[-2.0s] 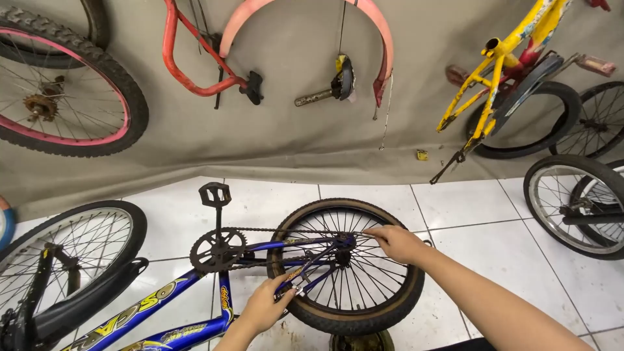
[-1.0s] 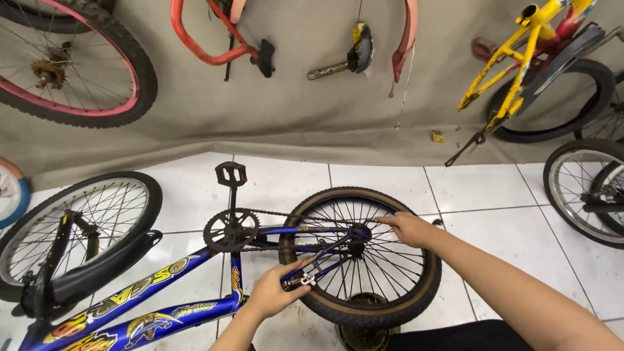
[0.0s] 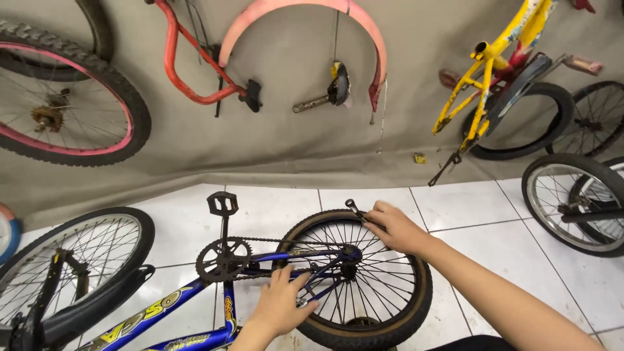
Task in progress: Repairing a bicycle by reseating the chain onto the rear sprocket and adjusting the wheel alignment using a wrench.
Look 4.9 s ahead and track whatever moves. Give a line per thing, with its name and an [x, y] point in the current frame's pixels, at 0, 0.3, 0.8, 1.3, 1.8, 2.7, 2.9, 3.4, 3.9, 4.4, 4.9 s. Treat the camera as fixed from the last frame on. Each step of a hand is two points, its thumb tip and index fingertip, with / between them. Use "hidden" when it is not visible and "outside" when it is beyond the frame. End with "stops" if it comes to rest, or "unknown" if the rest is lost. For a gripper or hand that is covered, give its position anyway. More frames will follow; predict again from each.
metal ring wrench: [371, 220] [358, 235] [362, 279] [387, 240] [384, 242] [389, 240] [390, 244] [387, 247] [389, 244] [392, 251] [395, 248]
left hand: [315, 305]/[307, 275] [292, 248]/[303, 246] [308, 261]/[312, 263] [295, 292]/[284, 289] [296, 291]/[286, 301] [306, 314]/[287, 293] [304, 308]/[294, 277] [308, 307]/[295, 276] [307, 300]/[295, 281] [307, 303]/[294, 283] [265, 291]/[260, 316]
right hand: [367, 225]/[367, 223] [356, 247]/[342, 247] [337, 275]/[328, 282] [378, 241]/[366, 237] [376, 245]/[363, 241] [382, 242]/[364, 238] [383, 248]/[363, 240] [374, 247]/[390, 255] [375, 244]/[391, 255] [377, 250]/[397, 266] [376, 247]/[397, 262]

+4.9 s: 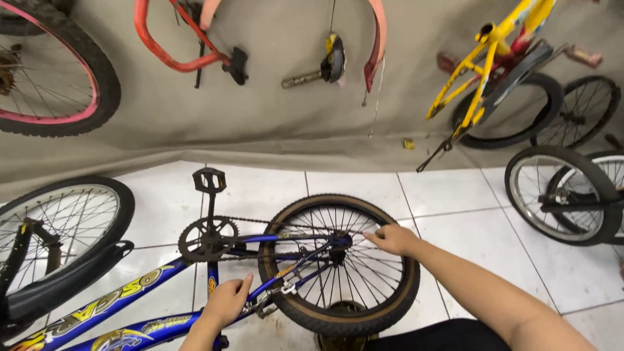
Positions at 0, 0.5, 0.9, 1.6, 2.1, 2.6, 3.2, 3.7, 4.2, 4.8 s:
metal ring wrench: [382, 235] [378, 237] [376, 236] [377, 232] [377, 228] [375, 225] [370, 225] [373, 226] [378, 225] [373, 222]
left hand: [249, 277]/[243, 302] [252, 287]/[243, 306] [264, 315]/[245, 315] [280, 313]/[261, 297] [259, 310]/[263, 285] [256, 314]/[267, 290] [223, 280]/[204, 274] [223, 280]/[211, 279] [227, 282]/[211, 278] [220, 296]/[206, 284]
right hand: [364, 234]/[383, 249] [363, 242]/[385, 249] [362, 245]/[385, 245] [369, 231]/[380, 238] [358, 231]/[375, 237] [357, 234]/[374, 234] [373, 205]/[378, 206] [389, 208]/[396, 207] [376, 220]/[368, 246] [384, 207]/[386, 219]

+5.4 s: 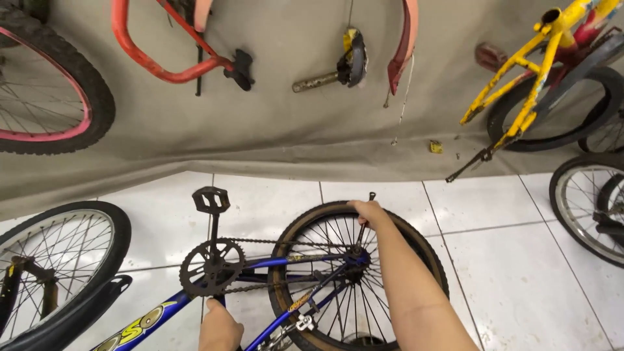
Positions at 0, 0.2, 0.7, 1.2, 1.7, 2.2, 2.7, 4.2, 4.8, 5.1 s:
metal ring wrench: [365, 222] [350, 220] [314, 255] [375, 294] [402, 246] [374, 222] [317, 232] [320, 261] [370, 223] [332, 228]
left hand: [231, 328]/[214, 310] [234, 324]/[214, 309] [234, 317]/[217, 305] [233, 313]/[218, 302] [236, 311]/[218, 303] stops
right hand: [351, 202]/[356, 213] [327, 208]/[341, 217] [275, 264]/[300, 259] [370, 336]/[392, 319] [440, 249]/[433, 258] [373, 216]/[389, 225] [318, 235]/[317, 235] [334, 249]/[327, 247] [358, 234]/[366, 236] [339, 233]/[341, 231]

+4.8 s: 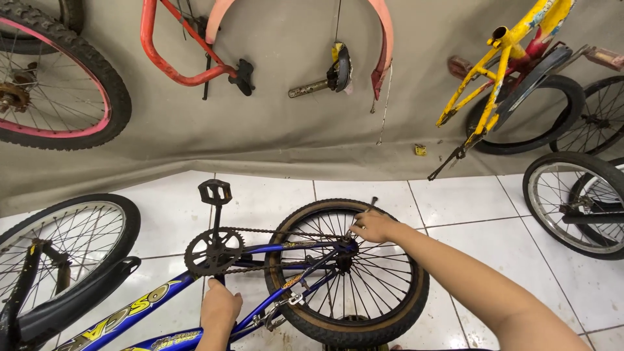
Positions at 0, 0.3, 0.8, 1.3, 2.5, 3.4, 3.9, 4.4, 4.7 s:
metal ring wrench: [362, 218] [327, 224] [335, 258] [378, 226] [311, 246] [373, 223] [334, 216] [316, 260] [370, 235]
right hand: [351, 228]/[358, 231] [334, 229]/[335, 227] [345, 252]/[352, 256] [364, 237]/[365, 233] [346, 241]/[335, 240] [361, 234]/[355, 231] [345, 231]/[341, 227] [350, 239]/[340, 241] [356, 243]/[350, 230]

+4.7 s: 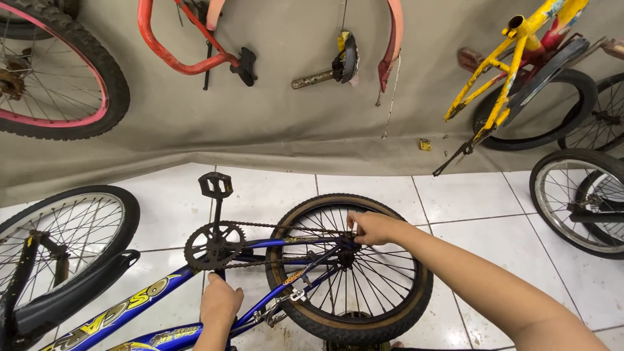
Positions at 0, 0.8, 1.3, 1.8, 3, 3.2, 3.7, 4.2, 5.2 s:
metal ring wrench: [372, 232] [325, 211] [311, 262] [352, 212] [373, 216] [342, 210] [319, 261] [377, 226] [371, 226]
right hand: [358, 241]/[352, 227] [339, 230]/[341, 222] [341, 242]/[334, 243] [363, 230]/[365, 236] [354, 222]/[367, 235] [341, 227]/[356, 233] [347, 246]/[339, 244] [365, 234]/[365, 227] [344, 232]/[351, 235]

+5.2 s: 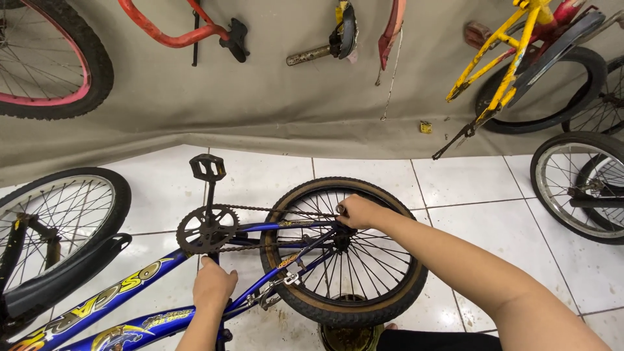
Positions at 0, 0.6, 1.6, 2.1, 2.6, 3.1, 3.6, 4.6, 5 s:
right hand: [341, 219]/[348, 222] [342, 220]/[348, 217] [342, 220]/[347, 216] [338, 222]/[348, 216] [339, 220]/[348, 217] [345, 223]/[348, 219] [348, 225]/[344, 223] [344, 219]/[348, 219] [348, 222]/[338, 212]

